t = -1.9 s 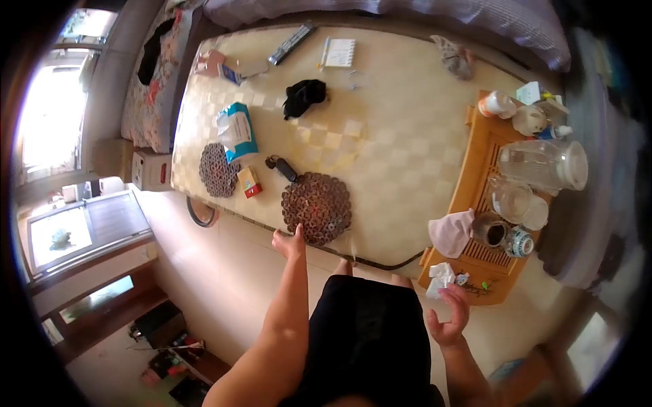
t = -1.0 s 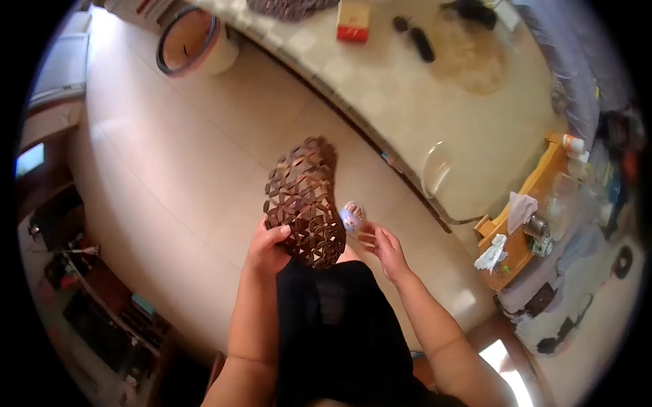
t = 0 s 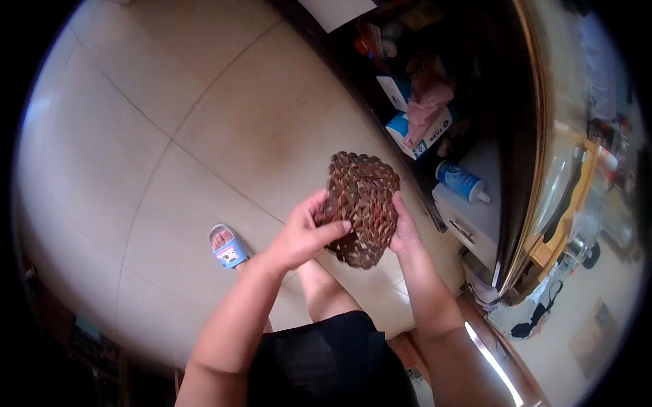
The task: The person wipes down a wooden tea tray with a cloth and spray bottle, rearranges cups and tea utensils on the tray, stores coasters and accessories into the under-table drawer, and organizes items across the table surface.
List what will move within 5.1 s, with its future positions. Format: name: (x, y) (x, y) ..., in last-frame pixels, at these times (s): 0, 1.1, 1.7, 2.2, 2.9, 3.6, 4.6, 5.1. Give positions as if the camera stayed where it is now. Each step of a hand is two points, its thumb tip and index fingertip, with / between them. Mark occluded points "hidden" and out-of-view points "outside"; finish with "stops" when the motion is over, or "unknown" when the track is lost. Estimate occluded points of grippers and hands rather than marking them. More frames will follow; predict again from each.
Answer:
brown woven trivet: (359, 209) (450, 186) (436, 205) (433, 211) (405, 165) (429, 171) hidden hidden
teal and white tissue pack: (418, 132) (424, 129) (430, 135) (434, 143) (431, 152) (413, 153) (412, 154) hidden
teal and white tissue pack: (393, 93) (393, 93) (393, 93) (393, 93) (393, 93) hidden (407, 117) (416, 116)
left hand: (350, 227)/(351, 198) (405, 161)/(400, 120) (411, 168)/(405, 127) (426, 159)/(422, 124) (418, 171)/(430, 129) (420, 134)/(414, 96) (430, 134)/(420, 100) (438, 134)/(427, 95)
right hand: (394, 191)/(372, 187) (472, 206)/(472, 206) (458, 218)/(461, 218) (449, 220)/(451, 219) (416, 173)/(414, 172) (433, 164)/(442, 172) (432, 161)/(437, 161) (440, 126)/(448, 123)

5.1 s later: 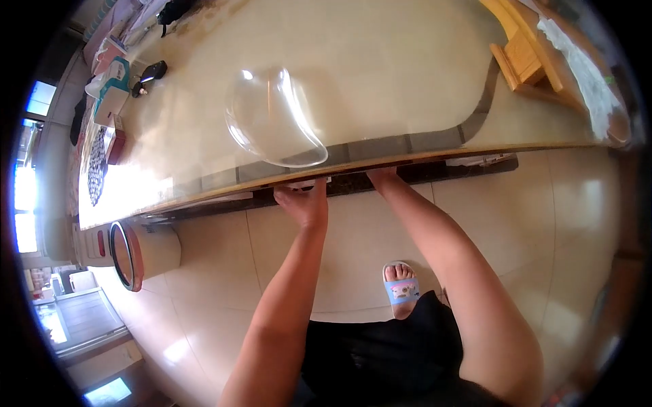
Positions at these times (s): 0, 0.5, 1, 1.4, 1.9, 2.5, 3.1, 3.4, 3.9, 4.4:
pink plastic bag: (313, 165) (313, 165) (357, 183) (346, 201) (336, 193) (309, 243) (332, 257) (333, 269) (143, 249) (172, 218)
white drawer: (198, 202) (198, 202) (198, 202) (198, 202) (198, 202) (198, 202) (187, 202) (190, 198) (175, 224) (179, 223)
teal and white tissue pack: (306, 184) (301, 187) hidden hidden hidden hidden (277, 180) stops
left hand: (323, 173)/(283, 175) (317, 186)/(277, 189) (340, 165)/(293, 160) (313, 164)/(288, 156) (312, 193)/(289, 187) (338, 261)/(328, 243) (161, 208)/(167, 207) (160, 204)/(164, 206) (162, 231)/(166, 229) (164, 232)/(168, 232)
right hand: (352, 146)/(359, 131) (383, 131)/(384, 121) (355, 141)/(344, 146) (353, 165)/(344, 171) (349, 180)/(347, 176) (312, 227)/(310, 224) (336, 245)/(334, 236) (341, 259)/(334, 248) (154, 242)/(135, 234) (174, 233)/(173, 217)

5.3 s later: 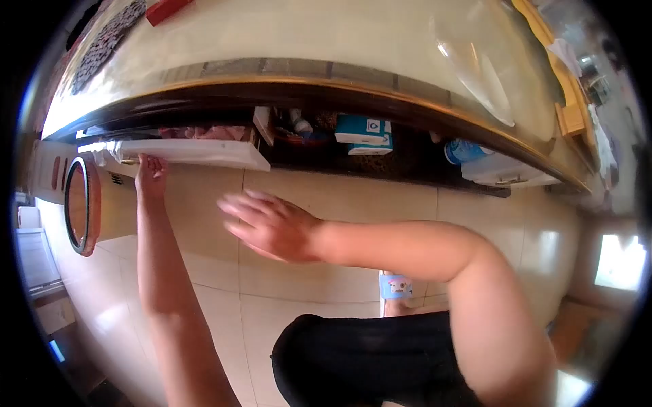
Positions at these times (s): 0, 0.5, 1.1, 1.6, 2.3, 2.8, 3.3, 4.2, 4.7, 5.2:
white drawer: (173, 152) (192, 137) (197, 140) (197, 140) (197, 140) hidden hidden hidden hidden hidden
left hand: (140, 154)/(145, 154) (141, 135)/(147, 136) (278, 248)/(281, 246) (285, 248)/(286, 246) (345, 353)/(325, 322) (397, 346)/(375, 321) outside unknown
right hand: (250, 237)/(239, 221) (416, 269)/(412, 262) (419, 145)/(426, 136) (424, 153)/(428, 142) (472, 302)/(464, 289) (460, 302)/(463, 296) (489, 344)/(487, 339) unknown

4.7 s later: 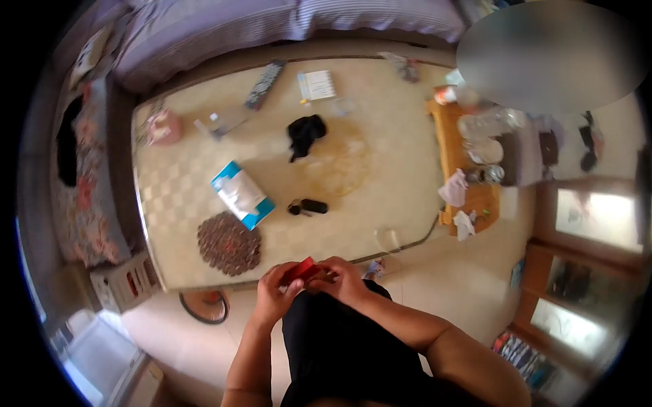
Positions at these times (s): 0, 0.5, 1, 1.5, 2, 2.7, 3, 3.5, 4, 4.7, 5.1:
red and gold cigarette pack: (302, 273) (358, 262) (412, 260) (259, 289) (147, 297) (158, 262) (162, 247) (159, 240) hidden hidden hidden
open blue and white tissue pack: (242, 194) (242, 194) (242, 194) (242, 194) (242, 194) (242, 194) (242, 194) (242, 194) (242, 194) (260, 191) (402, 119)
left hand: (302, 282)/(297, 267) (363, 277)/(351, 250) (413, 270)/(407, 255) (250, 296)/(244, 289) (144, 302)/(142, 297) (161, 262)/(161, 258) (169, 250)/(169, 248) (153, 256)/(152, 254) (196, 270)/(194, 267) (250, 253)/(249, 247) (287, 230)/(285, 223)
right hand: (311, 282)/(316, 267) (376, 265)/(378, 251) (423, 265)/(422, 249) (288, 271)/(278, 252) (143, 207)/(134, 194) (136, 205)/(134, 189) (136, 205)/(134, 190) (139, 201)/(134, 190) (137, 199)/(134, 192) (268, 211)/(264, 161) (400, 123)/(392, 102)

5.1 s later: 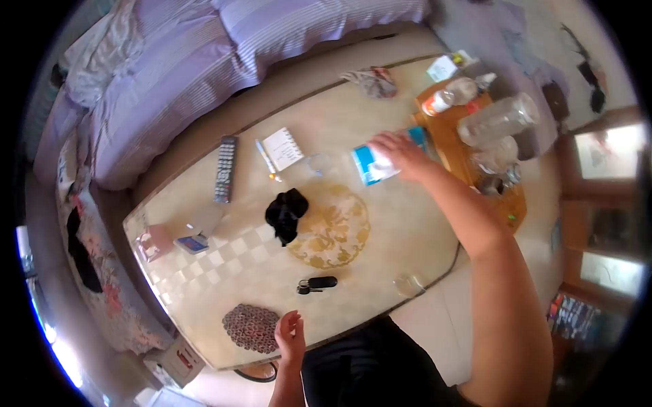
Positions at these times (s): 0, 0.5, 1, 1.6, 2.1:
silver phone stand: (198, 234) (198, 234) (200, 238) (295, 253) (374, 218)
black cloth bundle: (286, 214) (286, 214) (267, 232) (406, 203) (408, 206)
left hand: (298, 321)/(295, 313) (242, 287)/(221, 281) (193, 245)/(194, 247) (279, 264)/(277, 252) (367, 212)/(368, 206)
right hand: (388, 166)/(369, 145) (331, 216)/(316, 184) (269, 248)/(264, 229) (398, 216)/(412, 199) (397, 219)/(420, 203)

